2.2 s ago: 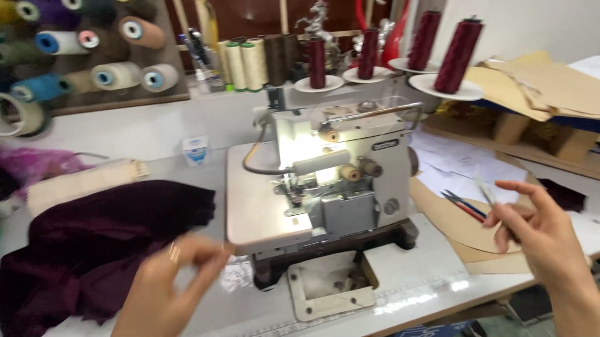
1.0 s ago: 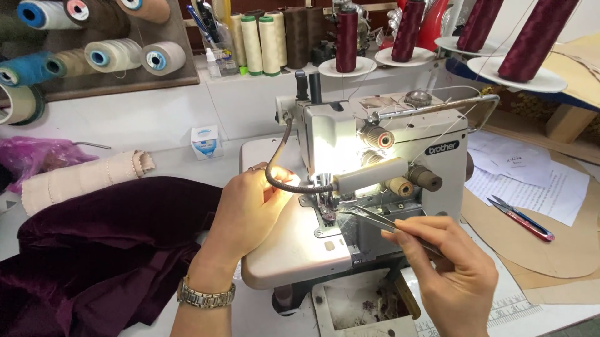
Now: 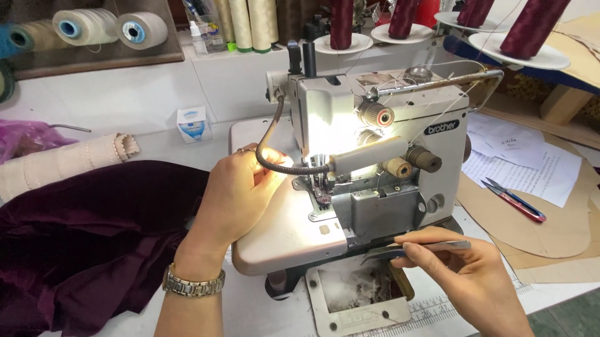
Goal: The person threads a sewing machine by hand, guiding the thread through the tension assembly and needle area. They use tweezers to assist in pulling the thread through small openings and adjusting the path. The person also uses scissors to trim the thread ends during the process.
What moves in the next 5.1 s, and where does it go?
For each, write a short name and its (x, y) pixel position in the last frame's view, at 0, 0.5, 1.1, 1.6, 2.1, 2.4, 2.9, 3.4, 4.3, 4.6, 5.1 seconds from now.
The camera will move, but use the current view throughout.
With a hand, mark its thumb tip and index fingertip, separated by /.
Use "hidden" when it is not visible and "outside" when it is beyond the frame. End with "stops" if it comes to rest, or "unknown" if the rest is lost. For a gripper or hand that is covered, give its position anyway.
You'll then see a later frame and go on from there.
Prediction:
metal tweezers: (417, 248) (433, 253) (476, 242) (431, 237) (419, 235) (413, 233) (421, 234) stops
cream thread chain: hidden hidden hidden hidden hidden (286, 174) (285, 174) (275, 174) (265, 172) (262, 171) (257, 171)
left hand: (275, 168)/(289, 169) (284, 178)/(266, 185) (266, 179)/(252, 188) (265, 177)/(251, 189) (266, 176)/(248, 188) (266, 175)/(261, 186) (254, 173)/(253, 176) (241, 172)/(241, 175) (223, 168)/(225, 174) (216, 167)/(218, 172) (206, 168)/(209, 173)
right hand: (408, 248)/(397, 248) (436, 245)/(422, 249) (486, 237)/(471, 234) (419, 236)/(423, 228) (410, 239)/(408, 220) (408, 238)/(405, 218) (414, 235)/(409, 220) stops

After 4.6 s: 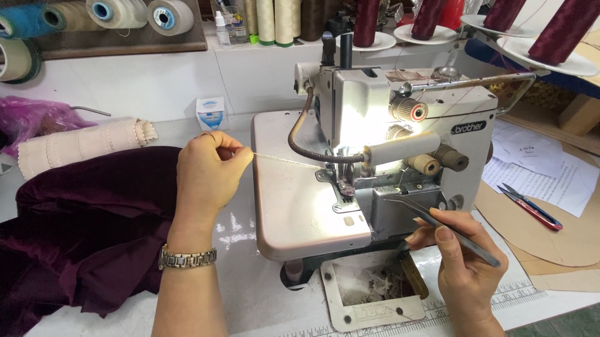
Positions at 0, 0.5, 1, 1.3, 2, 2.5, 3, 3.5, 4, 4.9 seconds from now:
cream thread chain: (286, 160) (281, 160) (281, 160) (278, 159) (272, 159) (266, 158) (281, 162) (305, 169) (303, 168) (288, 167)
left hand: (243, 153)/(244, 158) (233, 153)/(234, 159) (232, 153)/(234, 159) (228, 153)/(230, 159) (216, 152)/(219, 155) (202, 151)/(204, 156) (215, 152)/(214, 137) (290, 166)/(278, 173) (286, 163)/(273, 172) (254, 158)/(245, 168)

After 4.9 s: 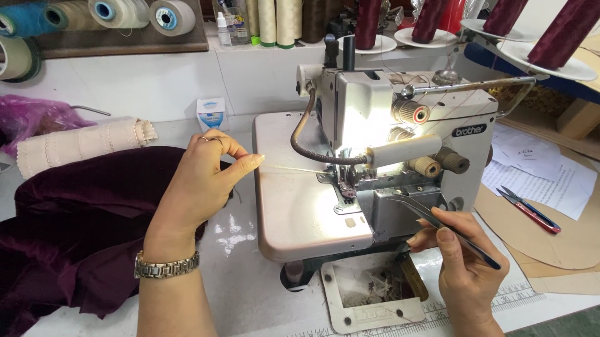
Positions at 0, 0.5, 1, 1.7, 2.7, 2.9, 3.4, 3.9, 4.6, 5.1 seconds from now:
metal tweezers: (445, 228) (444, 227) (445, 229) (445, 230) (446, 230) (446, 230) (445, 230) (445, 229) (522, 236) (516, 237)
cream thread chain: (291, 168) (289, 169) (285, 168) (297, 170) (311, 172) (311, 172) (310, 173) (309, 172) hidden hidden
left hand: (257, 159)/(248, 169) (255, 158)/(245, 170) (244, 156)/(233, 172) (285, 171)/(278, 167) (297, 171)/(252, 180) (295, 170)/(279, 184) (291, 172)/(273, 186) (287, 170)/(279, 170) (337, 182)/(321, 187) (325, 180)/(302, 194)
right hand: (442, 229)/(435, 211) (436, 229)/(433, 213) (437, 230)/(434, 218) (439, 231)/(432, 215) (439, 230)/(434, 215) (439, 230)/(434, 215) (438, 230)/(433, 215) (439, 230)/(433, 214) (527, 240)/(521, 227) (514, 241)/(509, 214)

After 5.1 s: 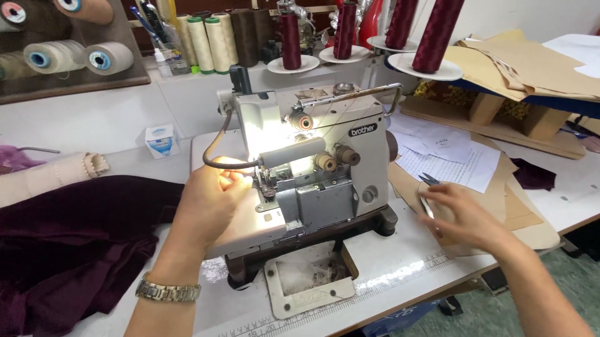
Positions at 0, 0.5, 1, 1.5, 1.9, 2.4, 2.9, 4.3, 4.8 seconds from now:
red and blue thread snips: (434, 184) (440, 181) (329, 210) (288, 204) (282, 197) (265, 195) (263, 194) (342, 239) (348, 239)
left hand: (241, 184)/(216, 197) (244, 185)/(215, 193) (255, 182)/(218, 188) (251, 176)/(219, 189) (243, 183)/(218, 189) (238, 186)/(215, 191) (239, 186)/(214, 191) (288, 251)/(297, 229) (314, 249)/(300, 243)
right hand: (419, 216)/(418, 194) (448, 186)/(442, 182) (341, 216)/(345, 231) (293, 219)/(292, 191) (285, 212)/(296, 194) (282, 200)/(291, 205) (279, 199)/(291, 202) (311, 257)/(315, 264) (318, 260)/(317, 257)

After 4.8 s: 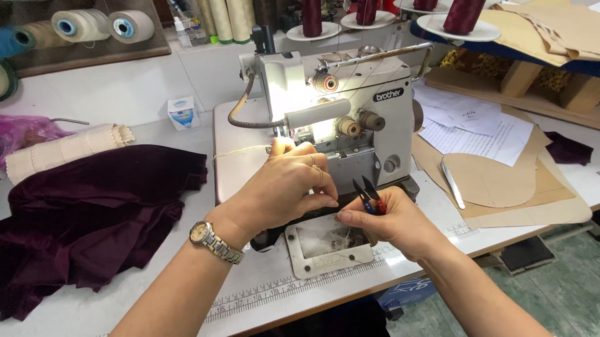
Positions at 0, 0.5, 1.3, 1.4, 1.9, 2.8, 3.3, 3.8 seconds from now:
red and blue thread snips: (371, 199) (370, 213) (363, 209) (363, 209) (363, 213) (437, 187) (433, 203) (433, 203)
thin burgundy needle thread: (338, 211) (334, 206) (331, 206) (331, 206) (330, 205) (337, 196) (331, 186) (308, 184)
left hand: (337, 208)/(323, 203) (329, 202)/(315, 199) (328, 205)/(311, 203) (328, 204)/(311, 203) (328, 203)/(314, 201) (336, 196)/(329, 197) (326, 184)/(330, 184) (302, 181)/(304, 177)
right hand: (340, 221)/(339, 219) (358, 216)/(346, 206) (348, 218)/(344, 205) (346, 218)/(343, 205) (348, 221)/(345, 209) (421, 184)/(422, 163) (316, 190)/(302, 142) (298, 190)/(282, 154)

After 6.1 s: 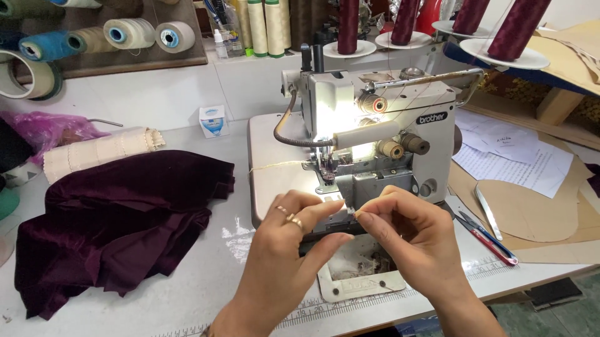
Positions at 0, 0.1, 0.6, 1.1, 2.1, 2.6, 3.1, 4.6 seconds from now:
thin burgundy needle thread: (352, 212) (352, 212) (354, 218) (345, 216) (337, 191) (340, 201) (338, 198) (333, 187)
left hand: (345, 235)/(341, 203) (353, 234)/(349, 201) (350, 222)/(349, 216) (328, 212)/(337, 214) (333, 193)/(323, 209) (338, 204)/(323, 217) (336, 201)/(317, 215) (333, 190)/(320, 207)
right hand: (362, 214)/(360, 223) (361, 215)/(360, 226) (359, 218)/(357, 228) (356, 219)/(357, 231) (417, 216)/(401, 191) (456, 140)/(437, 115) (449, 122)/(430, 122) (471, 161)/(473, 182)

